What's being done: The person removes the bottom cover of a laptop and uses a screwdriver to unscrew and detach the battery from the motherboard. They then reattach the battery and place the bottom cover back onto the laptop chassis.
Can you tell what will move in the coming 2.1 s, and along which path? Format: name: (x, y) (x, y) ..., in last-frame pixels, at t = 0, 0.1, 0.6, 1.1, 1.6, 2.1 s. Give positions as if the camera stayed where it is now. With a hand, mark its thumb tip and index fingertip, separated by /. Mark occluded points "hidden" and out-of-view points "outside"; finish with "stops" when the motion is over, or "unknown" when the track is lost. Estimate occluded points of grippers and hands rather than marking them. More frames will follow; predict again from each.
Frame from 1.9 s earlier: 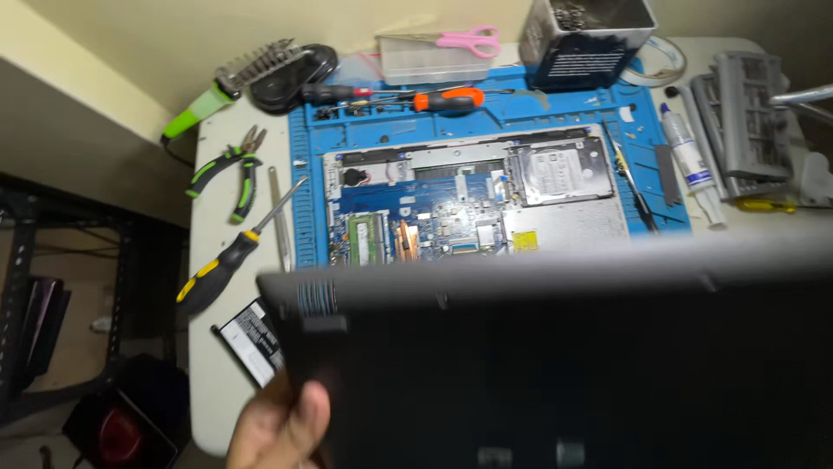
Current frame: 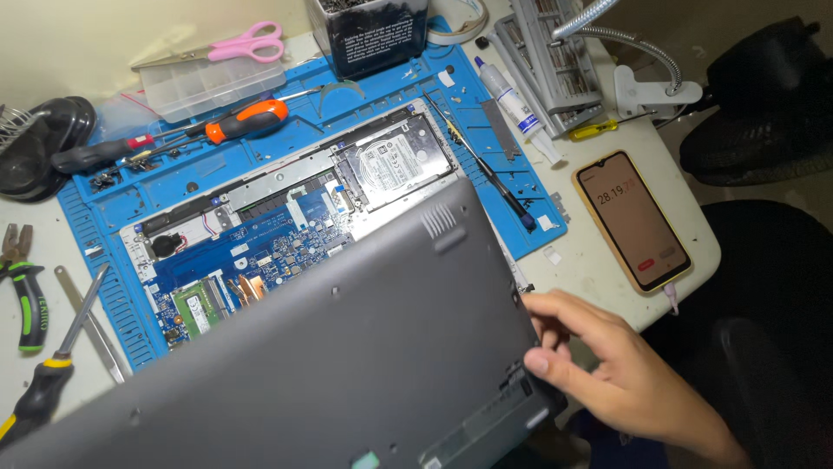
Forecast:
dark gray laptop bottom cover: (306, 371) (293, 347) (321, 267) (324, 256) (318, 244) (293, 256)
left hand: (134, 396)/(115, 318) (109, 399)/(89, 326) (166, 288)/(128, 283) (168, 273)/(132, 276) (140, 284)/(75, 270) (137, 291)/(87, 276)
right hand: (527, 353)/(511, 306) (499, 287)/(495, 234) (466, 222)/(474, 180) (465, 213)/(471, 174) (488, 199)/(490, 156) (473, 203)/(475, 157)

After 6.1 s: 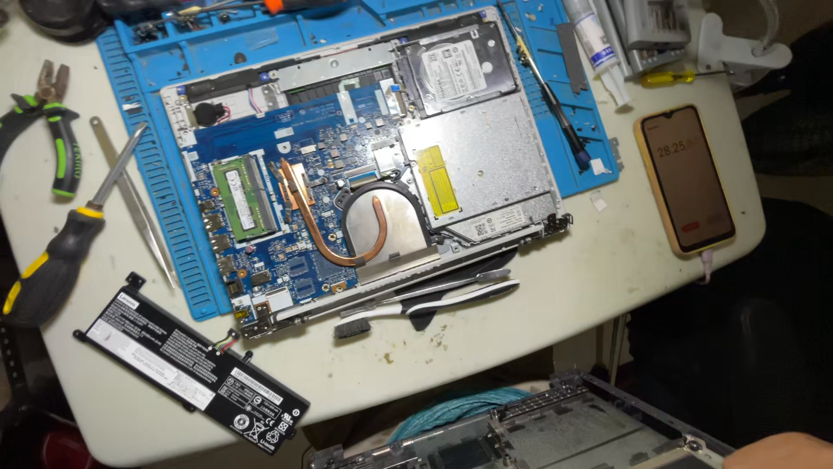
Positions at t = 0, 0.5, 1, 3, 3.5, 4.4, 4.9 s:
dark gray laptop bottom cover: (540, 440) (496, 423) (520, 403) stops
right hand: (783, 443)/(808, 454) (657, 464)/outside (578, 242)/(569, 221) (550, 202)/(563, 201) (563, 234)/(565, 201) (549, 240)/(555, 202) (664, 155)/(656, 143)

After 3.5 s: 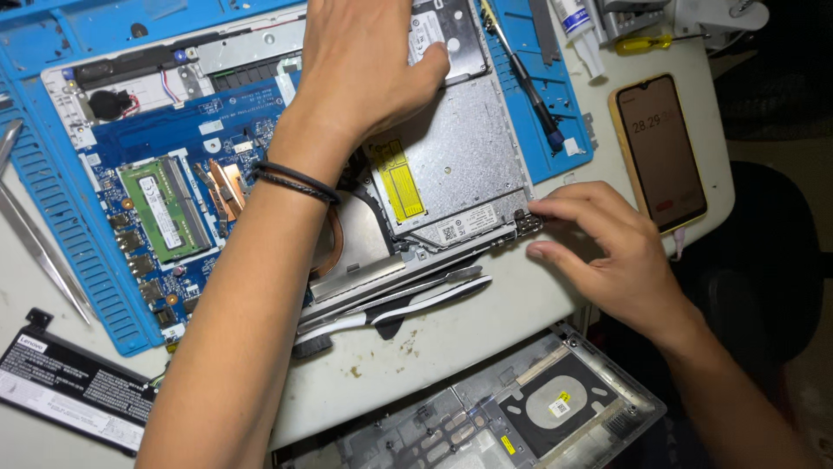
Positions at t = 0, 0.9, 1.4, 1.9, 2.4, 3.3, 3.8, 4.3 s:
thin black screwdriver with yellow tape: (521, 72) (521, 72) (521, 72) (521, 72) (775, 96) (726, 203) (710, 257) (726, 288)
right hand: (532, 242)/(532, 207) (517, 249)/(522, 208) (636, 151)/(627, 138) (552, 123)/(555, 92) outside/(814, 137) outside/(790, 227) (832, 251)/(757, 262) (756, 286)/(797, 291)

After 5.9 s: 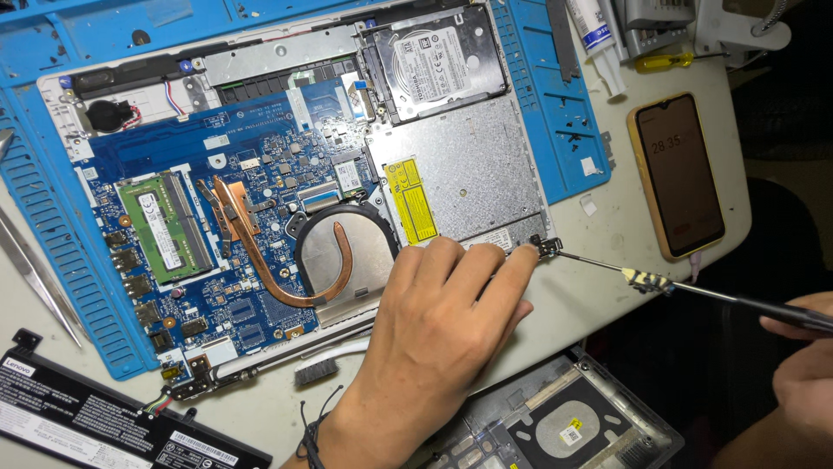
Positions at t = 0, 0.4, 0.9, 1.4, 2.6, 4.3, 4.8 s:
thin black screwdriver with yellow tape: (716, 294) (692, 304) (691, 302) (691, 321) (701, 304) (668, 274) (664, 273)
left hand: (533, 296)/(520, 256) (490, 281)/(481, 299) (484, 281)/(478, 299) (487, 282)/(477, 298) (489, 282)/(479, 298) (487, 283)/(485, 300) (480, 282)/(479, 303)
right hand: outside/(792, 308) outside/(791, 308) outside/(783, 315) (780, 359)/(755, 345) outside/(788, 321) (789, 301)/(784, 314) unknown

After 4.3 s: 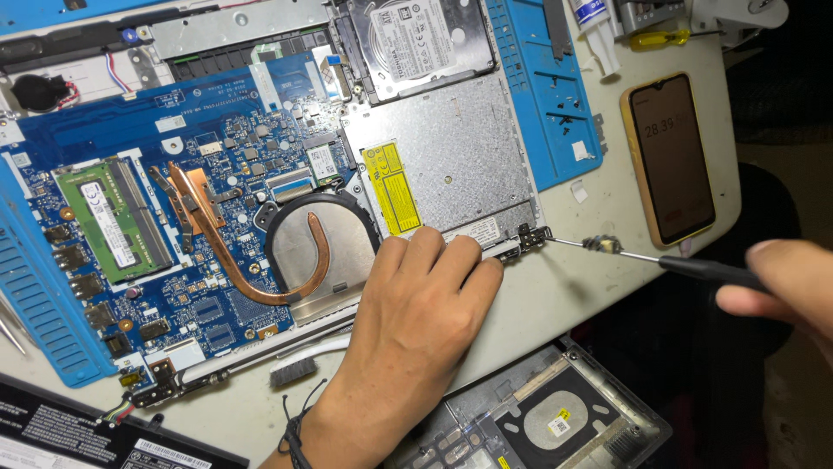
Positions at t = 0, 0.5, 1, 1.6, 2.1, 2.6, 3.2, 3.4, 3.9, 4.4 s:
thin black screwdriver with yellow tape: (661, 261) (660, 260) (658, 259) (655, 244) (650, 250) (658, 241) (665, 242) (661, 243) (669, 246) (672, 253)
left hand: (477, 273)/(475, 290) (470, 272)/(468, 294) (471, 272)/(475, 293) (476, 270)/(475, 295) (538, 369)/(530, 399) (528, 372)/(521, 387) (517, 376)/(514, 386) (512, 375)/(508, 383) (506, 370)/(505, 380) (502, 368)/(500, 377)

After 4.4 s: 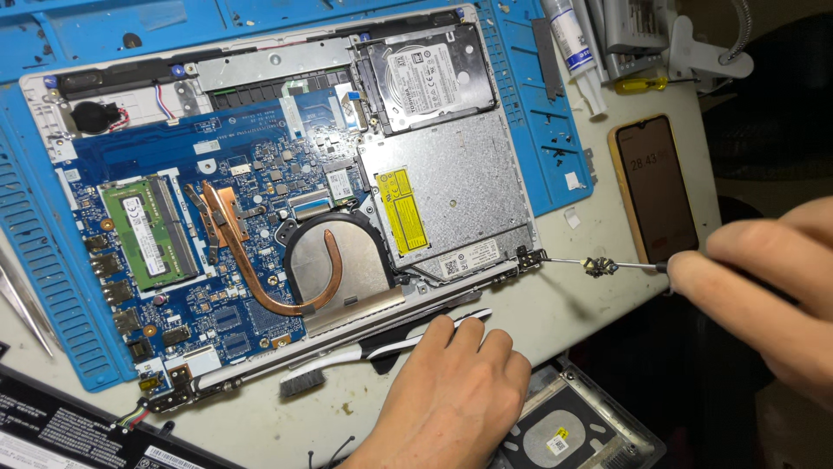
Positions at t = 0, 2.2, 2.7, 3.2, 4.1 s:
thin black screwdriver with yellow tape: (653, 267) hidden hidden (672, 284) (640, 271)
left hand: (501, 377)/(499, 387) (524, 324)/(523, 322) (519, 325)/(516, 328) (503, 331)/(501, 280) (500, 334)/(489, 321)

